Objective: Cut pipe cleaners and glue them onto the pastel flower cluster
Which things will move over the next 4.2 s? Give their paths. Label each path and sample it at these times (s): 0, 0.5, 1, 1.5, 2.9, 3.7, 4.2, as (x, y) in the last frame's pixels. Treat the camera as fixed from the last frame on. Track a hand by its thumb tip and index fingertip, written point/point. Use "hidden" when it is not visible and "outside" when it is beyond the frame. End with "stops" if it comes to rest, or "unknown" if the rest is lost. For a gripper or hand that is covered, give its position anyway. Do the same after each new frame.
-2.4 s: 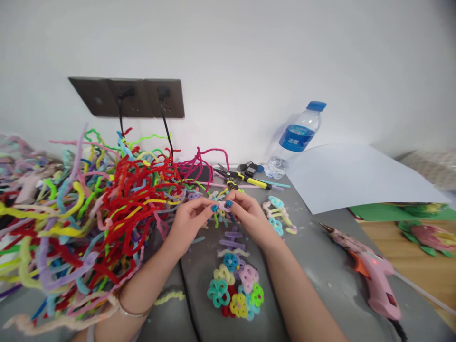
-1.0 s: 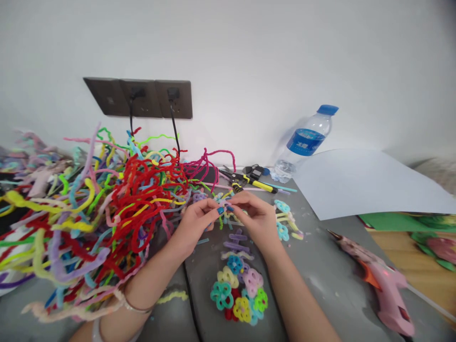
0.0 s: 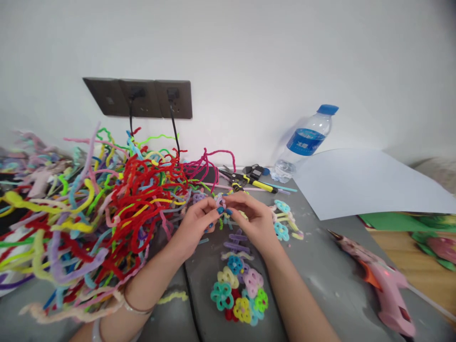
small lilac pipe cleaner loop: (222, 202) (224, 206) (222, 207) (225, 206) (228, 221) (226, 209) (224, 210)
left hand: (229, 207)/(218, 214) (224, 208)/(223, 215) (224, 205)/(222, 216) (227, 208)/(222, 221) (227, 224)/(224, 229) (229, 212)/(220, 216) (229, 212)/(219, 215)
right hand: (226, 207)/(222, 202) (224, 211)/(223, 203) (225, 209)/(225, 206) (226, 204)/(227, 206) (232, 219)/(230, 224) (226, 207)/(227, 206) (221, 214)/(220, 209)

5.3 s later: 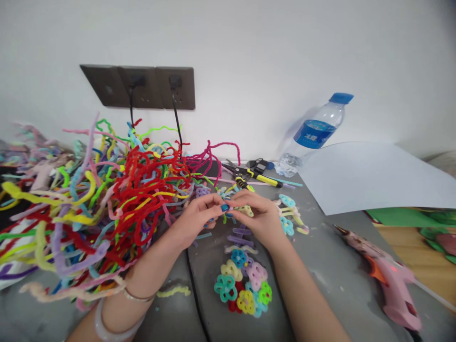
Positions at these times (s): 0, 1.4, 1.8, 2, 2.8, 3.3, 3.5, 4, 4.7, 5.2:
left hand: (234, 206)/(221, 211) (226, 204)/(223, 203) (226, 206)/(223, 209) (225, 207)/(223, 210) (224, 207)/(222, 213) (227, 204)/(224, 210) (228, 204)/(226, 211) (227, 197)/(223, 205) (220, 202)/(219, 198) (226, 202)/(223, 202)
right hand: (226, 211)/(225, 208) (228, 207)/(231, 203) (225, 208)/(226, 202) (229, 206)/(227, 207) (230, 208)/(228, 213) (230, 202)/(231, 207) (230, 205)/(234, 210) (230, 199)/(226, 195) (228, 203)/(225, 197) (225, 204)/(223, 201)

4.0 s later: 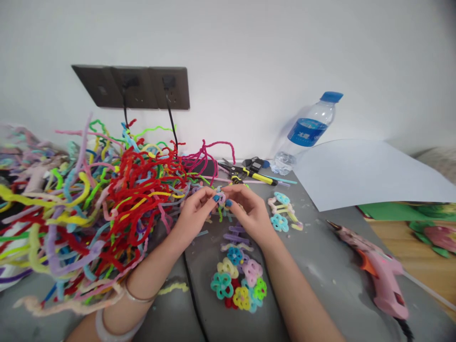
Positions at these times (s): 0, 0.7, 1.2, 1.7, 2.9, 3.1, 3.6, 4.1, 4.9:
small lilac pipe cleaner loop: (222, 199) (223, 198) (222, 200) (223, 198) (226, 202) (227, 203) (228, 206) (228, 205) (224, 204)
left hand: (223, 196)/(219, 204) (216, 201)/(215, 197) (221, 201)/(218, 201) (222, 204)/(220, 199) (227, 206)/(223, 204) (229, 206)/(225, 206) (234, 210)/(226, 211) (231, 206)/(226, 208) (225, 199)/(220, 206)
right hand: (225, 198)/(221, 194) (224, 202)/(221, 195) (221, 203)/(219, 200) (225, 197)/(226, 202) (228, 199)/(231, 206) (229, 201)/(232, 208) (227, 202)/(231, 210) (228, 202)/(232, 205) (228, 203)/(229, 205)

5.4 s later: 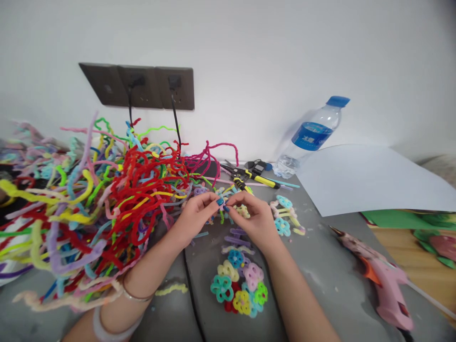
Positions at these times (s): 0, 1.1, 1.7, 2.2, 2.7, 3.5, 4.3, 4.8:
small lilac pipe cleaner loop: (224, 203) (224, 204) (222, 203) (224, 199) (226, 201) (226, 200) (227, 205) (235, 212)
left hand: (228, 199)/(221, 208) (231, 200)/(222, 208) (230, 202)/(220, 210) (228, 197)/(219, 201) (229, 203)/(222, 203) (229, 200)/(222, 203) (233, 204)/(225, 209) (237, 215)/(229, 211)
right hand: (229, 206)/(227, 207) (230, 204)/(228, 208) (229, 205)/(225, 213) (225, 203)/(227, 197) (230, 201)/(227, 200) (233, 201)/(229, 212) (231, 202)/(230, 202) (238, 210)/(241, 212)

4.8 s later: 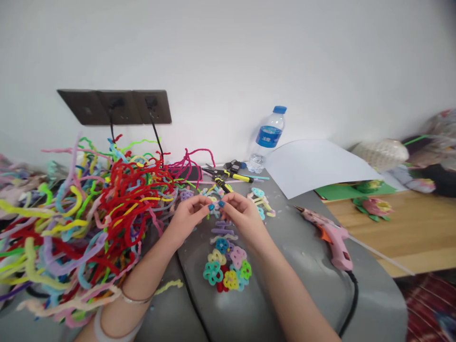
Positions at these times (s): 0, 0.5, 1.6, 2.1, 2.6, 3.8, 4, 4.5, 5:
small lilac pipe cleaner loop: (216, 205) (221, 210) hidden hidden hidden (225, 217) (224, 218) (222, 220) (221, 223)
left hand: (218, 207)/(212, 207) (219, 210)/(213, 210) (208, 213)/(211, 213) (207, 214)/(212, 215) (209, 212)/(211, 215) (212, 224)/(216, 227) stops
right hand: (218, 203)/(221, 205) (222, 209)/(226, 211) (223, 218)/(224, 221) (221, 223)/(223, 227) (222, 225)/(222, 227) (229, 214)/(231, 217) (229, 215)/(231, 217) (226, 214)/(228, 218) (226, 221)/(227, 222)

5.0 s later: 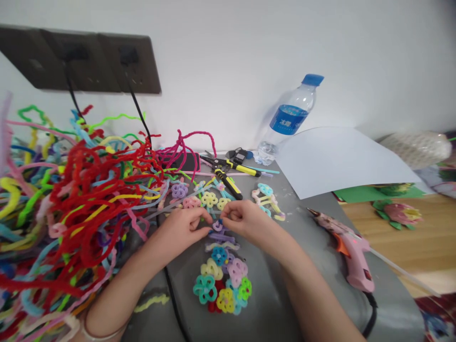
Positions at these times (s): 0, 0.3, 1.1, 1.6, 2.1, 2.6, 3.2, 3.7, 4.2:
small lilac pipe cleaner loop: (217, 226) (217, 223) (217, 219) (217, 221) (220, 217) (224, 221) stops
left hand: (206, 228)/(210, 227) (208, 226)/(210, 227) (214, 219)/(212, 221) (218, 219)/(213, 224) (213, 216)/(212, 218) (220, 219)/(217, 221) (223, 219)/(212, 226) (222, 220)/(209, 227) (214, 219)/(211, 228)
right hand: (224, 223)/(226, 225) (223, 220)/(225, 223) (221, 221)/(224, 225) (220, 223)/(225, 227) (227, 216)/(227, 220) (230, 221)/(230, 223) (221, 221)/(226, 222) (230, 226)/(228, 233) (248, 232)/(246, 227)

